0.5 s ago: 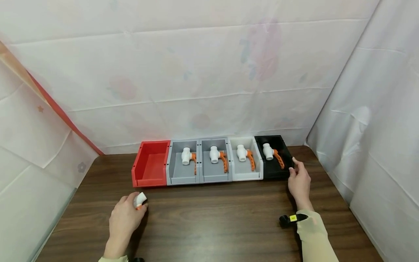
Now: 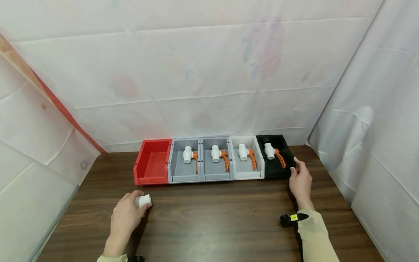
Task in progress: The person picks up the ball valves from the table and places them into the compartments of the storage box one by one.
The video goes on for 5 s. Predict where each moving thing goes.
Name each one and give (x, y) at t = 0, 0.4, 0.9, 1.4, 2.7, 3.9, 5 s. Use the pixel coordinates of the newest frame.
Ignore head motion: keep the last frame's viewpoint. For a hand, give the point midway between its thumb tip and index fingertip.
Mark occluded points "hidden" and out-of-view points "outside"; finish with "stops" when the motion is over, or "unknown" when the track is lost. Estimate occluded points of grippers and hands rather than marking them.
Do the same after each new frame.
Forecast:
white ball valve with orange handle: (142, 202) (141, 201) (142, 195) (144, 183) (143, 156) (154, 153) (159, 156)
left hand: (139, 201) (139, 200) (139, 191) (140, 178) (135, 150) (146, 149) (151, 153)

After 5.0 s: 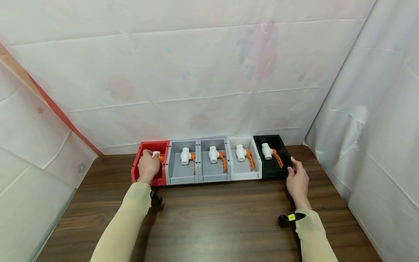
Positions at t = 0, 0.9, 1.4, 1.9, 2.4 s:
left hand: (148, 154) (150, 164) stops

